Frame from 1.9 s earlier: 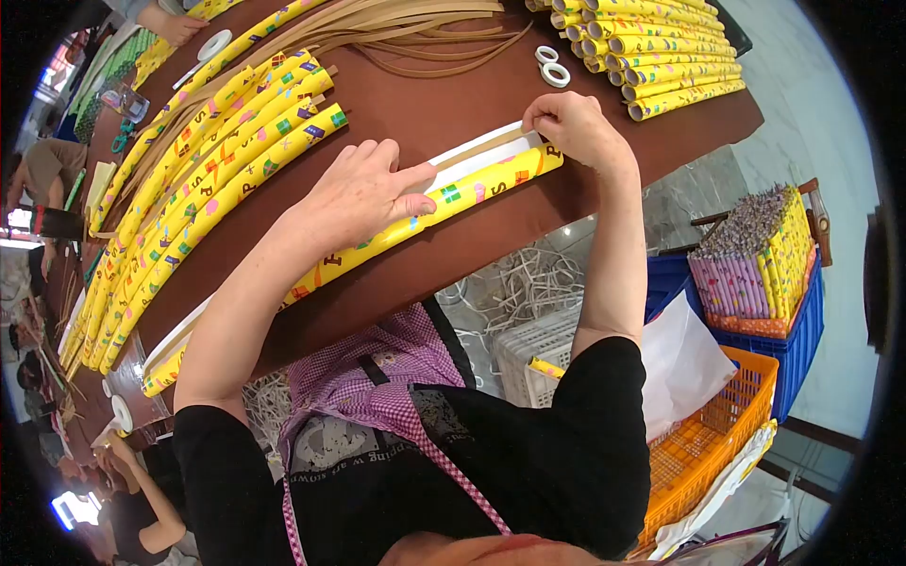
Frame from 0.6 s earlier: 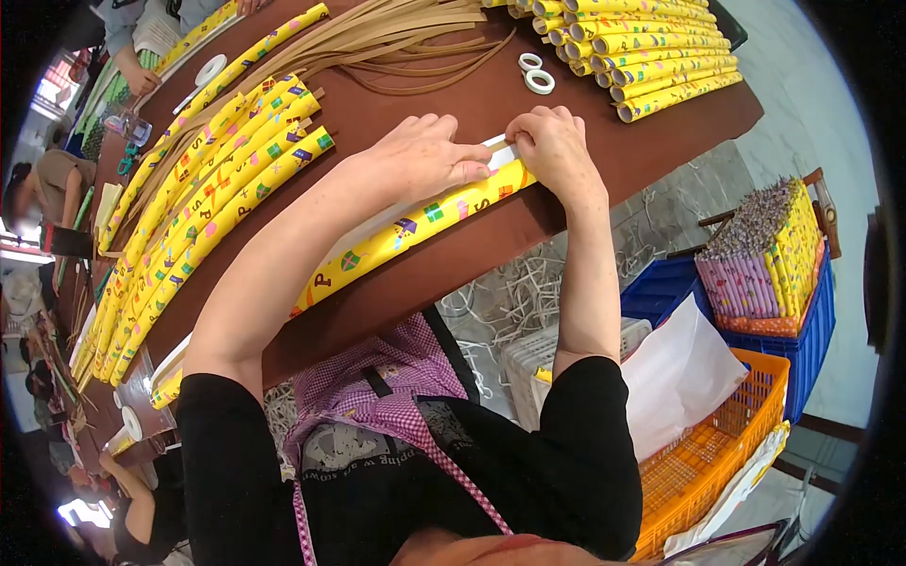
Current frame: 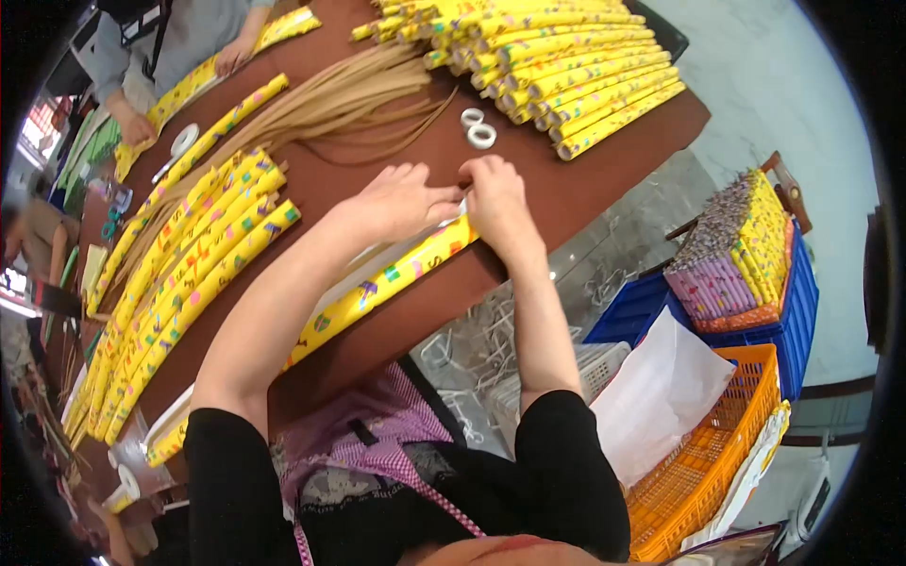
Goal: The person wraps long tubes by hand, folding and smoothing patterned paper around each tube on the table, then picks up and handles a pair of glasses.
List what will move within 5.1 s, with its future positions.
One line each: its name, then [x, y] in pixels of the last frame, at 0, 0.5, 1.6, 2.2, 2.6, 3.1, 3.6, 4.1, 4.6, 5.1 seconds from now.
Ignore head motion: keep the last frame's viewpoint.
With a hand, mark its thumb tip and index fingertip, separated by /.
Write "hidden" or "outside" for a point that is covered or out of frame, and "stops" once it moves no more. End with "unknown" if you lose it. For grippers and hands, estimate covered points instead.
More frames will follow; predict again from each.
yellow patterned paper tube: [344, 308] [336, 316] [274, 368] [242, 384] [240, 387] [238, 389] [235, 397] [225, 405] [205, 424] [214, 424]
left hand: [451, 211]/[457, 197] [460, 201]/[456, 195] [240, 410]/[219, 394] [236, 410]/[220, 401] [232, 416]/[221, 403] [234, 420]/[221, 404] [236, 423]/[226, 414] [237, 424]/[225, 414] [140, 450]/[136, 443] [156, 448]/[157, 444]
right hand: [475, 186]/[466, 175] [473, 186]/[466, 172] [474, 173]/[473, 157] [268, 318]/[256, 310] [268, 324]/[265, 319] [271, 327]/[267, 324] [271, 345]/[244, 346] [263, 408]/[228, 391] [259, 398]/[231, 389] [268, 390]/[239, 389]

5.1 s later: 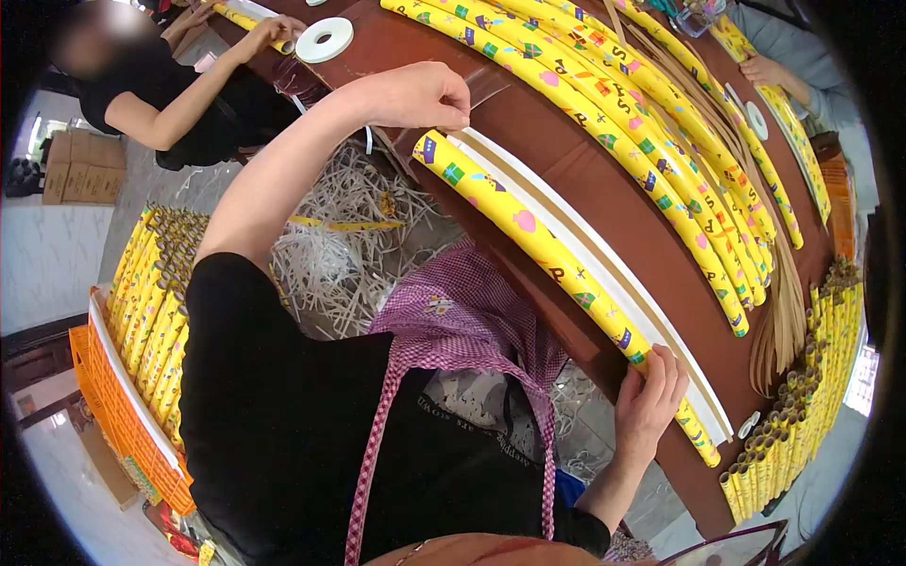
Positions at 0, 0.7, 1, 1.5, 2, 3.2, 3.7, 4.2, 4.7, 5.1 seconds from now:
yellow patterned paper tube: [602, 308] [657, 258] [672, 253] [681, 262] [678, 274] [645, 326] [634, 329] [654, 356] [656, 363] [658, 367]
left hand: [461, 124]/[458, 119] [515, 95]/[543, 85] [540, 121]/[562, 96] [542, 112]/[542, 108] [560, 129]/[585, 62] [474, 174]/[512, 144] [467, 168]/[491, 146] [620, 349]/[652, 342] stops
right hand: [638, 367]/[651, 350] [701, 370]/[707, 346] [710, 365]/[715, 340] [723, 364]/[723, 337] [716, 362]/[714, 335] [660, 364]/[675, 350] [652, 371]/[668, 357] [646, 371]/[666, 361] [644, 374]/[667, 366] [735, 455]/[742, 449]

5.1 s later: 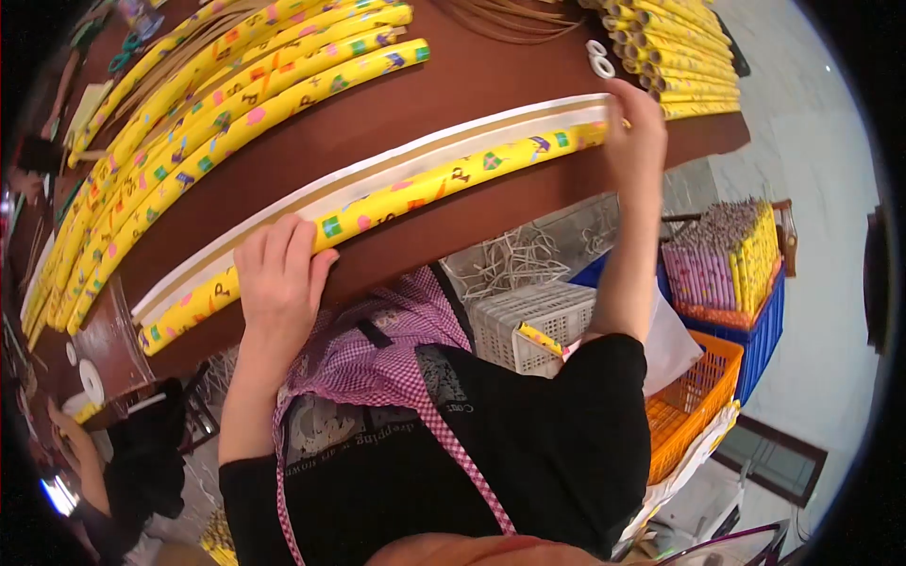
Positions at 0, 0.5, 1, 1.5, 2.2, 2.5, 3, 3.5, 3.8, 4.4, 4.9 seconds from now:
yellow patterned paper tube: [361, 216] [349, 219] [349, 220] [354, 216] [350, 217] [348, 216] [373, 207] [433, 184] [435, 184] [438, 185] [476, 189]
left hand: [325, 254]/[311, 223] [325, 253]/[312, 224] [324, 253]/[311, 225] [320, 251]/[307, 225] [308, 254]/[296, 237] [309, 255]/[297, 236] [378, 226]/[379, 190] [398, 219]/[414, 181] [387, 222]/[411, 187] [386, 217]/[413, 187] [393, 213]/[414, 187]
right hand: [606, 99]/[603, 85] [606, 97]/[608, 83] [444, 132]/[430, 127] [459, 149]/[450, 149] [453, 195]/[440, 173] [449, 194]/[439, 178] [452, 194]/[443, 181] [460, 204]/[452, 182] [460, 207]/[455, 186] [459, 202]/[461, 187] [630, 167]/[640, 160]

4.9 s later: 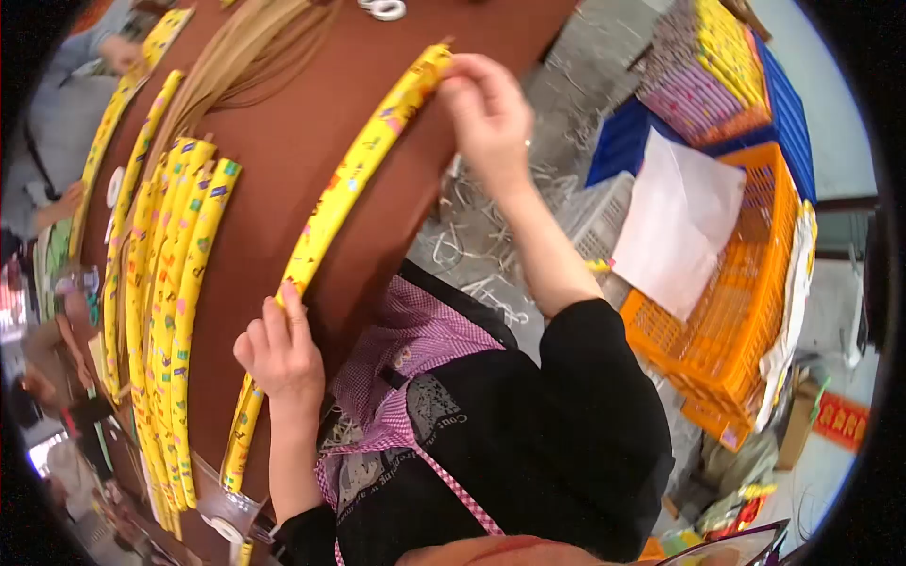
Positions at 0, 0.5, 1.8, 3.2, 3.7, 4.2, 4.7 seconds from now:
yellow patterned paper tube: [309, 255] [301, 270] [315, 268] [267, 348] stops
right hand: [444, 85]/[448, 67] [448, 39]/[466, 27] [441, 49]/[455, 49] [279, 254]/[240, 244] [303, 282]/[269, 281] stops

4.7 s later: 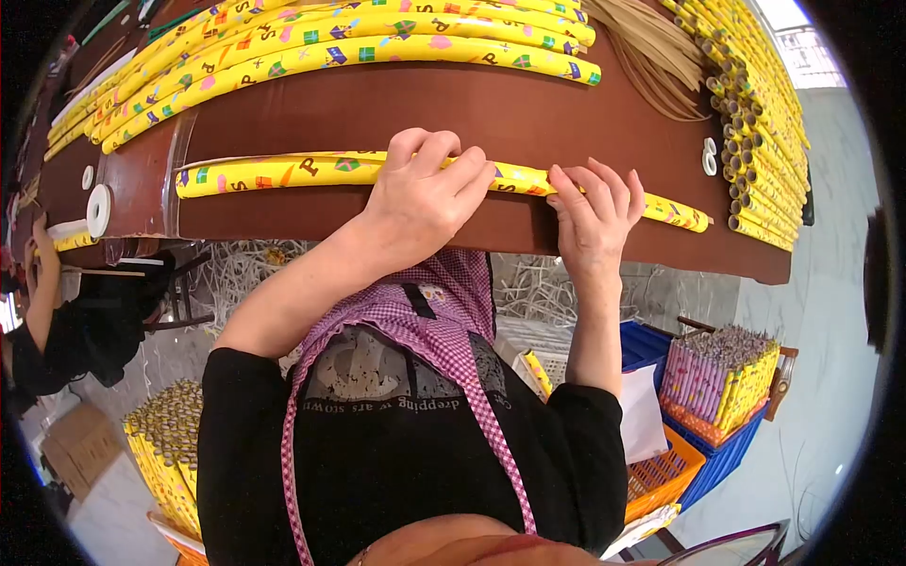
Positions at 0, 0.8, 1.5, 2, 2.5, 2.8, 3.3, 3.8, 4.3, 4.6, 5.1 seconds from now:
yellow patterned paper tube: [474, 175] [432, 164] [374, 170] [365, 170] [354, 170] [357, 169] [369, 168] [408, 168] [402, 141] [427, 142] [435, 141]
left hand: [466, 196]/[485, 167] [463, 208]/[460, 192] [169, 182]/[172, 156] [181, 181]/[182, 174] [175, 199]/[179, 184] [181, 214]/[182, 190] [189, 209]/[181, 188] [182, 207]/[176, 189] [180, 192]/[175, 173] [178, 194]/[175, 175] [173, 206]/[170, 185]
right hand: [557, 197]/[554, 171] [520, 185]/[510, 153] [522, 187]/[509, 153] [524, 185]/[511, 154] [528, 186]/[512, 153] [529, 183]/[514, 153] [526, 182]/[514, 154] [523, 183]/[517, 157] [515, 155]/[508, 126] stops

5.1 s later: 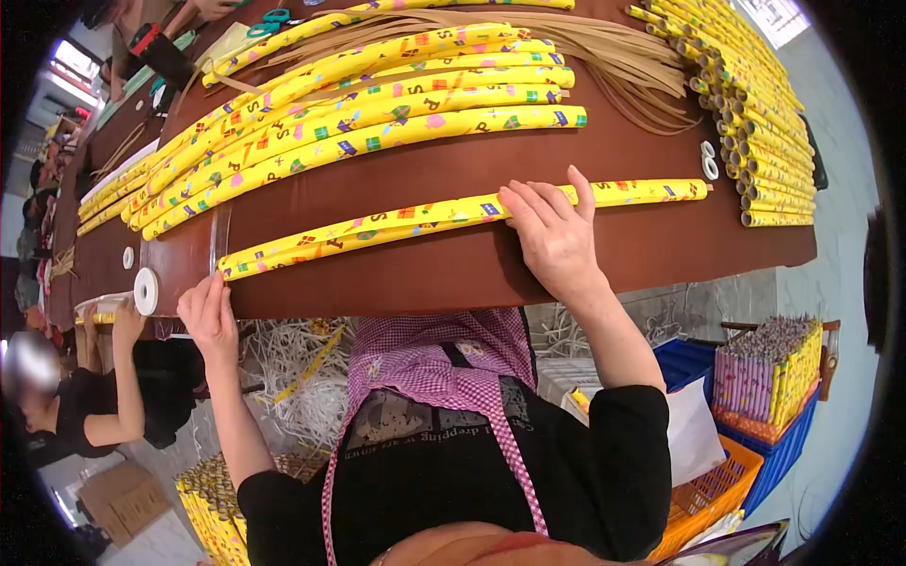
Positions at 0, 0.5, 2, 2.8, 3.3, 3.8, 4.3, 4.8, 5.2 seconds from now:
yellow patterned paper tube: [446, 215] [452, 213] [515, 202] [535, 200] [546, 203] [535, 204] [525, 202] [519, 203] [493, 204]
left hand: [221, 290]/[217, 272] [422, 242]/[417, 185] [481, 227]/[505, 199] [472, 220]/[503, 198] [475, 223]/[505, 201] [478, 225]/[505, 203] [475, 224]/[503, 202] stops
right hand: [520, 215]/[510, 193] [519, 214]/[509, 193] [524, 236]/[566, 171] [579, 231]/[628, 187] [621, 196]/[682, 174] [626, 202]/[677, 189] [647, 192]/[691, 185] [672, 202]/[706, 199] [680, 205]/[712, 195]

